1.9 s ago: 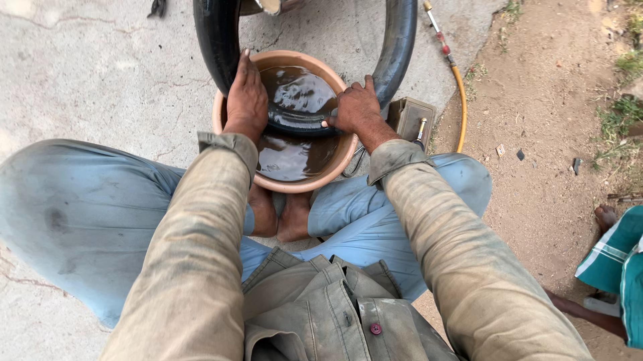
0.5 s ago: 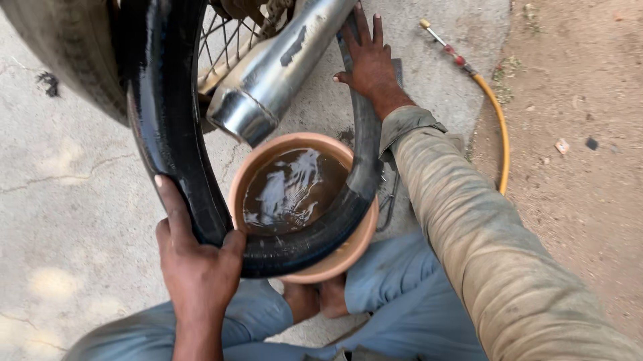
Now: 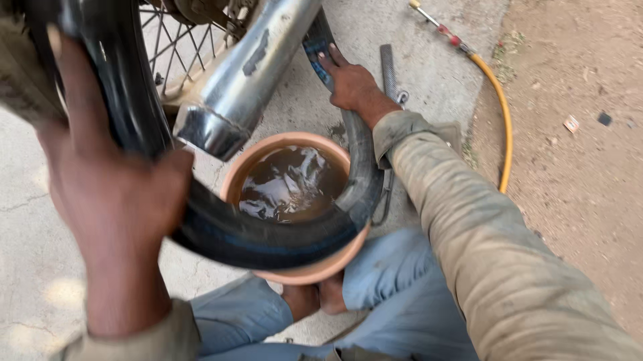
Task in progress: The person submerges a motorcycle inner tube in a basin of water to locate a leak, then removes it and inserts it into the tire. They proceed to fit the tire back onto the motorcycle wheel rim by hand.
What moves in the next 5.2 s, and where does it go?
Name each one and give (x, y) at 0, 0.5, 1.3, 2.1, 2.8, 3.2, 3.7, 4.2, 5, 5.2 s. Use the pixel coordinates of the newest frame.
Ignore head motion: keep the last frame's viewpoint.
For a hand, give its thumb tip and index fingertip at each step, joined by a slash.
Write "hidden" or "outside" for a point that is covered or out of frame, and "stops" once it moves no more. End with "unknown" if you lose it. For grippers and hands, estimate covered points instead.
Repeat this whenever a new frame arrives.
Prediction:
black rubber inner tube: (276, 246) (310, 202) (305, 178) (294, 167) (292, 163) (292, 164) stops
left hand: (154, 155)/(46, 48) (196, 36)/outside (244, 170)/(230, 157) (246, 155)/(235, 149) (253, 150)/(240, 144) (252, 150)/(240, 143) (254, 150)/(241, 144) (251, 152)/(240, 143) (257, 157)/(246, 145) (260, 163)/(248, 148)
right hand: (337, 98)/(321, 51) (376, 126)/(372, 92) (342, 144)/(359, 124) (321, 162)/(339, 138) (318, 147)/(325, 135) (317, 144)/(325, 135) (316, 143)/(323, 137) (315, 148)/(323, 138) (318, 151)/(324, 138) (320, 156)/(327, 141)

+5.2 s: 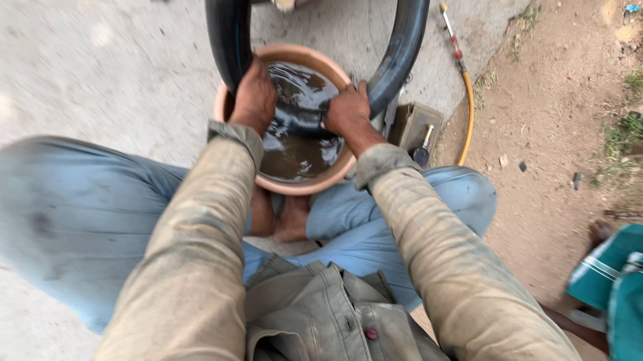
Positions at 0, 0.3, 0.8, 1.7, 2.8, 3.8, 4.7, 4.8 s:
black rubber inner tube: (299, 120) (307, 133) (311, 146) (290, 176) (303, 151) (309, 131) (298, 109) (297, 105)
left hand: (273, 101)/(265, 83) (277, 104)/(269, 84) (266, 112)/(214, 65) (263, 141)/(194, 50) unknown
right hand: (332, 119)/(341, 109) (338, 140)/(356, 116) (368, 159)/(368, 129) (359, 41)/outside (372, 117)/(390, 94) (341, 141)/(364, 128) (324, 112)/(341, 103) (323, 108)/(338, 101)

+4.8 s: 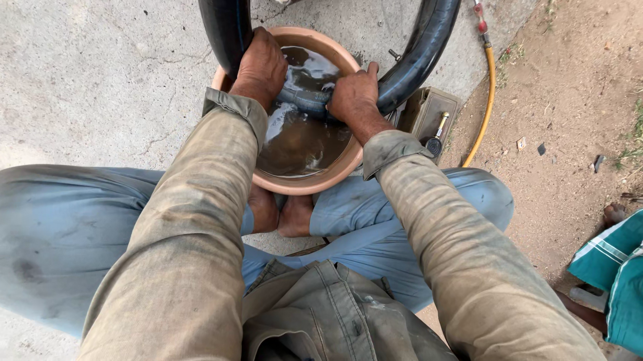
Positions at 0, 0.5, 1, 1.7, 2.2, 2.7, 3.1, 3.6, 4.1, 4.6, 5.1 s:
black rubber inner tube: (305, 101) (303, 105) (302, 105) (303, 117) (317, 144) (311, 165) (302, 167) (322, 139) (329, 124) (314, 124) (307, 125)
left hand: (277, 67)/(265, 57) (273, 66)/(262, 55) (275, 67)/(264, 55) (274, 75)/(267, 62) (257, 85)/(267, 37) (263, 115)/(218, 40) (262, 130)/(224, 27) outside outside (264, 104)/(253, 50) (261, 81)/(251, 58)
right hand: (333, 105)/(349, 96) (334, 100)/(342, 97) (335, 101)/(343, 98) (332, 118)/(351, 107) (343, 148)/(366, 130) (343, 141)/(364, 133) (382, 25)/outside (389, 55)/(397, 6) (394, 76)/(402, 63) (358, 99)/(360, 87) (339, 130)/(355, 106)

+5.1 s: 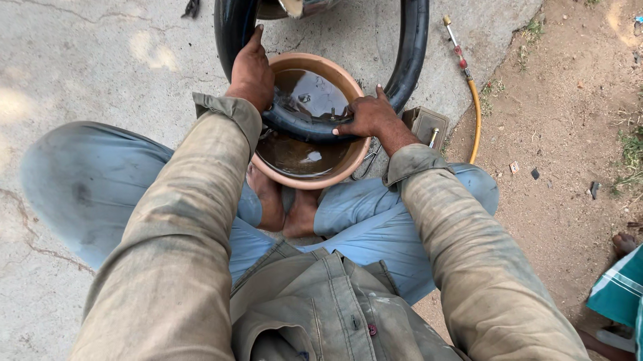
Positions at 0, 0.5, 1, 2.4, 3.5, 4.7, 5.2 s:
black rubber inner tube: (306, 130) (304, 119) (304, 112) (307, 113) (325, 133) (339, 130) (305, 106)
peach plastic basin: (304, 121) (304, 121) (304, 121) (304, 121) (304, 121) (306, 123) (269, 119)
left hand: (265, 88)/(257, 70) (269, 78)/(261, 61) (276, 76)/(266, 65) (278, 81)/(270, 67) (285, 96)/(279, 74) (325, 143)/(324, 123) (356, 130)/(358, 114)
right hand: (336, 134)/(351, 115) (329, 126)/(352, 109) (327, 116)/(349, 104) (329, 116)/(342, 109) (370, 116)/(402, 110) (346, 161)/(345, 157) (314, 145)/(314, 142)

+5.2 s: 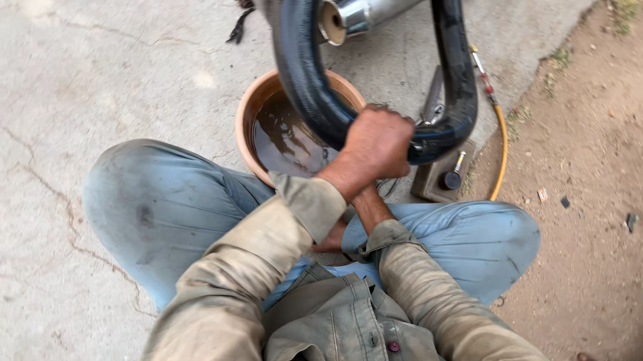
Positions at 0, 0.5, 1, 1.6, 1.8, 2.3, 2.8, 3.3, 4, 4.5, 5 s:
black rubber inner tube: (347, 130) (342, 139) (332, 143) (299, 146) (298, 147) (295, 154) (302, 155) (308, 157) (310, 155) (307, 154) (305, 152)
peach plastic basin: (300, 132) (205, 122) (173, 138) (164, 134) stops
left hand: (396, 156)/(398, 141) (380, 152)/(382, 140) (357, 142)/(360, 131) (318, 150)/(317, 135) (320, 154)/(315, 136) (325, 158)/(319, 140) (332, 165)/(325, 146) (335, 167)/(330, 147) (334, 166)/(327, 149) stops
right hand: (342, 160)/(342, 155) (277, 154)/(277, 140) (240, 158)/(242, 150) (359, 169)/(360, 168) (391, 152)/(394, 149) (390, 141)/(399, 138) (353, 121)/(353, 119) (349, 124)/(351, 123) (345, 117)/(349, 119) (342, 127)/(343, 122) (342, 125)/(344, 118)

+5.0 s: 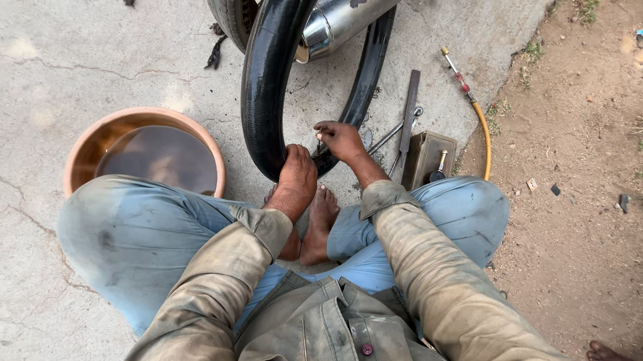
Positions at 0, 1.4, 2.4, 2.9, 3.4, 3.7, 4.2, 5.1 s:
small metal valve key: (320, 139) (316, 135) (318, 132) (316, 131) (317, 131) (316, 130) (314, 129) (361, 141)
right hand: (314, 136)/(316, 128) (312, 129)/(314, 126) (314, 124)/(319, 120) (317, 123)/(315, 118) (314, 122)/(315, 117) (314, 121)/(314, 117) (315, 123)/(314, 119) (374, 131)/(371, 127)

